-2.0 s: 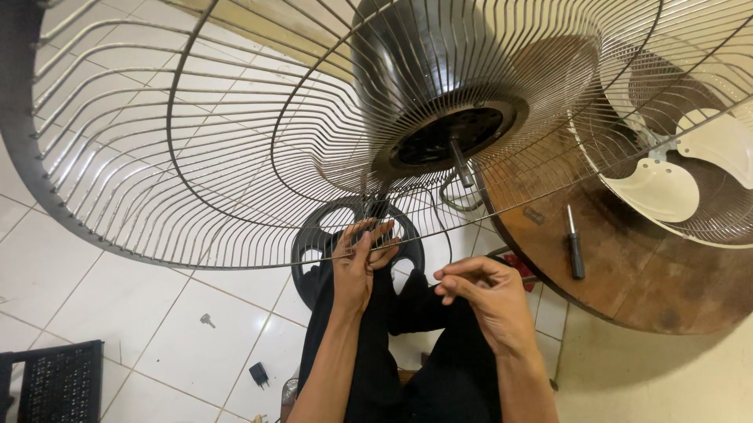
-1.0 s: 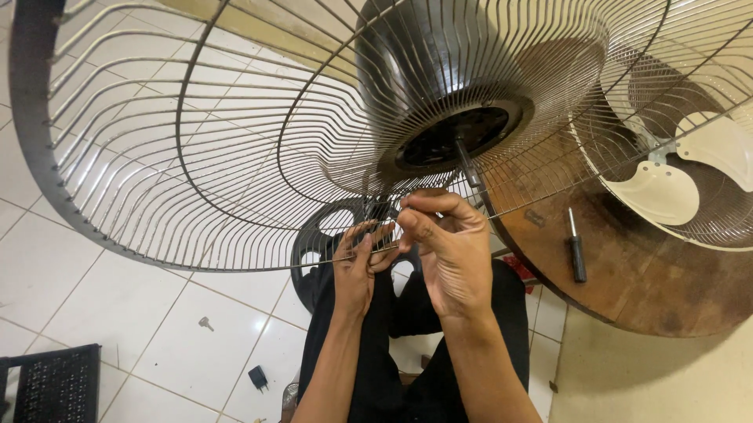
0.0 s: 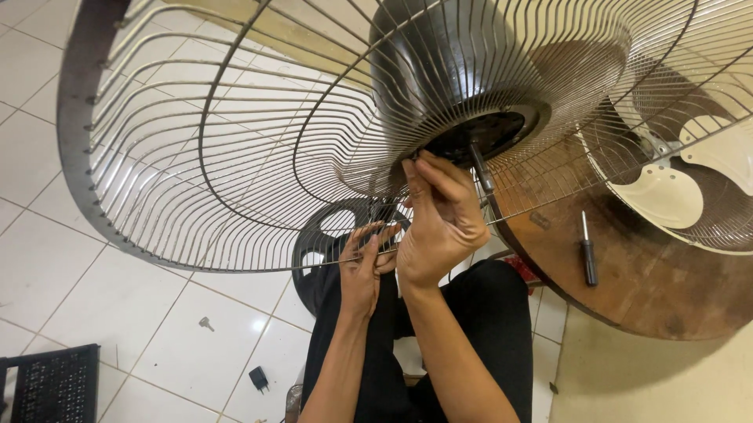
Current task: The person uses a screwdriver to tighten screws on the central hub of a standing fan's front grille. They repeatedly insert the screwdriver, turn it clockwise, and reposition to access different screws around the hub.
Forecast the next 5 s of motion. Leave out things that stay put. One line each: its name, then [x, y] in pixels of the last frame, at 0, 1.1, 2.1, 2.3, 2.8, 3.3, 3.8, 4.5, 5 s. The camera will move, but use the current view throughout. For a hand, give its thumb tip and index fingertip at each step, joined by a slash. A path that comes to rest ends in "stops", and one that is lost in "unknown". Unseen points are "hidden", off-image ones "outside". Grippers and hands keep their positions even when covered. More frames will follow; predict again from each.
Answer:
black-handled screwdriver: [587, 249] [587, 249] [587, 249] [595, 250] [628, 252] [471, 262] [447, 238] [448, 232] [458, 235]
right hand: [409, 169]/[421, 162] [416, 158]/[426, 148] [618, 248]/[655, 248] [587, 259]/[616, 260] [619, 271]/[619, 273] [472, 294]/[481, 262] [455, 270]/[465, 237] [461, 265]/[464, 233] [476, 263]/[475, 262]

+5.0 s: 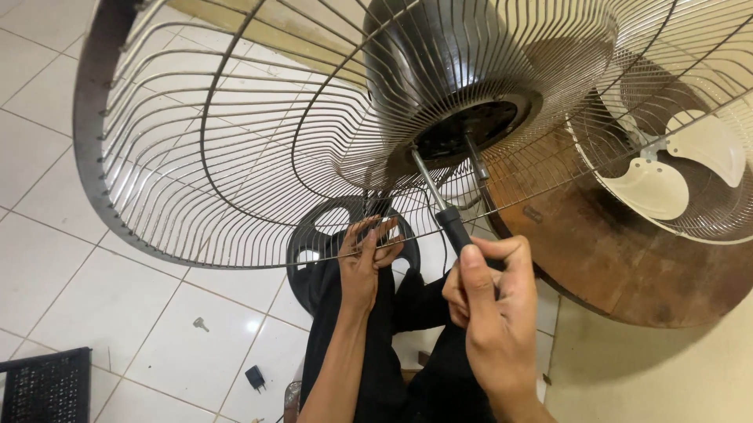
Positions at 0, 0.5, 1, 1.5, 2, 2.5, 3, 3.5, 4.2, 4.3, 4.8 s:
black-handled screwdriver: [449, 220] [442, 218] [432, 221] [433, 222] [448, 224] [443, 220] [443, 217] [431, 221] stops
standing fan with metal wire grille: [464, 130] [464, 129] [462, 129] [457, 134] [459, 136] [452, 129] [446, 130] [454, 133] stops
right hand: [470, 252]/[469, 252] [459, 249]/[450, 252] [475, 241]/[434, 252] [460, 244]/[423, 251] [459, 247]/[447, 245] [470, 235]/[425, 238] [471, 233]/[442, 250] [454, 241]/[418, 250] [454, 244]/[456, 265] [455, 246]/[432, 253] [454, 243]/[452, 260]

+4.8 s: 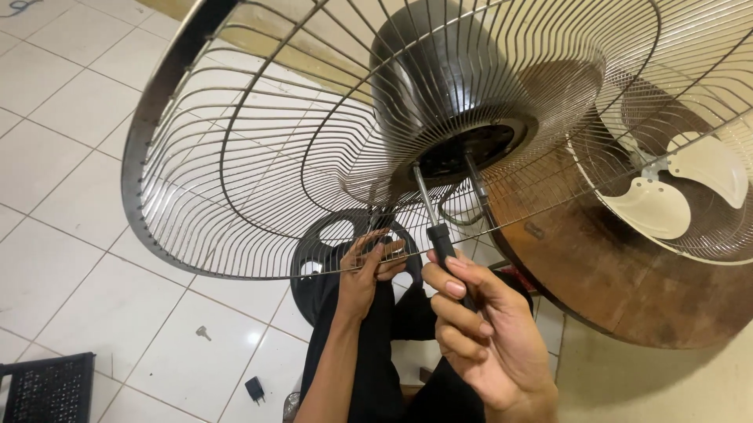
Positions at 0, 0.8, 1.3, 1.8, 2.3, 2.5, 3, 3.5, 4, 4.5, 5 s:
right hand: [459, 259]/[456, 275] [466, 259]/[428, 261] [454, 262]/[428, 260] [461, 265]/[433, 263] [465, 261]/[461, 279] [471, 259]/[457, 265] [460, 259]/[450, 272] [468, 249]/[428, 257] [457, 251]/[422, 256] [465, 253]/[425, 257] [464, 257]/[431, 257]

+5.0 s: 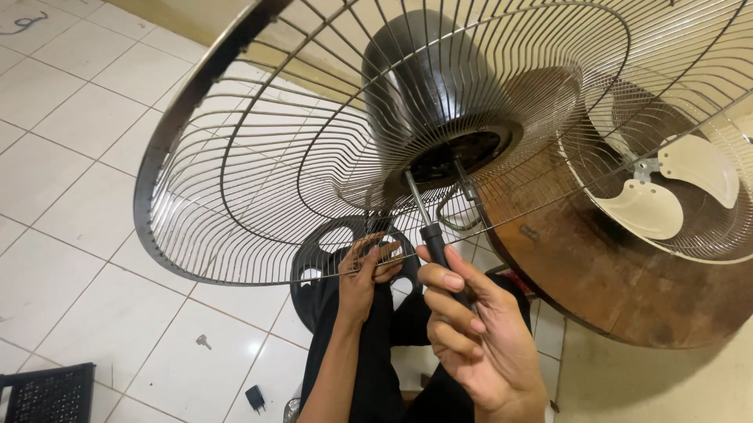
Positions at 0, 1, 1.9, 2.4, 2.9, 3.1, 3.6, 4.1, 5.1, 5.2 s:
right hand: [463, 260]/[431, 260] [457, 252]/[426, 258] [462, 250]/[420, 253] [459, 250]/[417, 250] [453, 242]/[450, 260] [466, 241]/[425, 245] [451, 247]/[447, 247] [459, 237]/[426, 244] [436, 252]/[431, 243] [434, 244]/[438, 244]

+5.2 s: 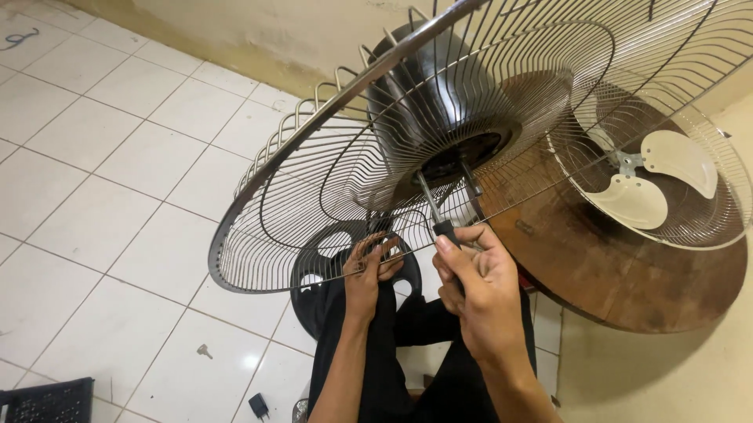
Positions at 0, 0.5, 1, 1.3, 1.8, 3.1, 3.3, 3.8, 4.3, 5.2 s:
black-handled screwdriver: [445, 233] [451, 227] [512, 261] [515, 228] [517, 216] [522, 208] [526, 207] [536, 214] [531, 214] [528, 206]
standing fan with metal wire grille: [459, 157] [455, 157] [442, 167] [433, 168] [429, 174] [432, 172] [433, 171] [437, 172] stops
right hand: [446, 239]/[449, 240] [468, 234]/[450, 241] [515, 277]/[514, 272] [510, 238]/[514, 231] [510, 222]/[516, 214] [533, 212]/[539, 221] [547, 210]/[535, 221] [532, 226]/[539, 221] [525, 227]/[541, 209] [517, 218]/[536, 199]

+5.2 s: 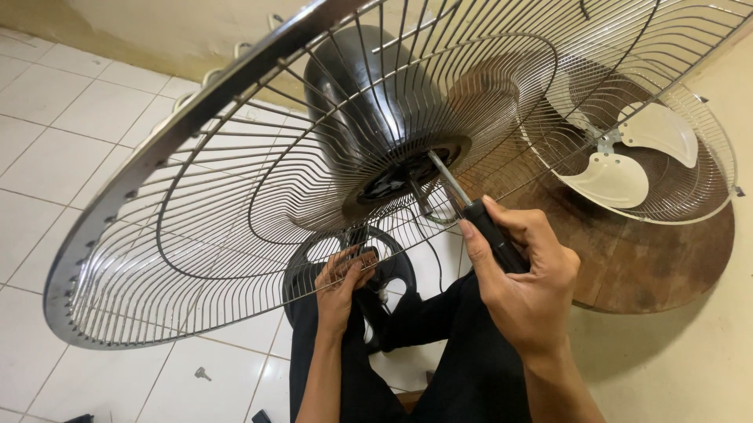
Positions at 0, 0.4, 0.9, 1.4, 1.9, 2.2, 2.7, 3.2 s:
black-handled screwdriver: [475, 213] [464, 211] [463, 213] [461, 211] [481, 236] [482, 219] [475, 209] [469, 199]
standing fan with metal wire grille: [407, 174] [402, 171] [407, 171] [406, 167] [409, 159] [405, 155] stops
right hand: [466, 226]/[483, 205] [460, 230]/[469, 216] [455, 226]/[474, 224] [472, 218]/[480, 227] [482, 253]/[496, 251] [478, 229]/[486, 204] [449, 208]/[476, 186] [462, 167]/[439, 178]

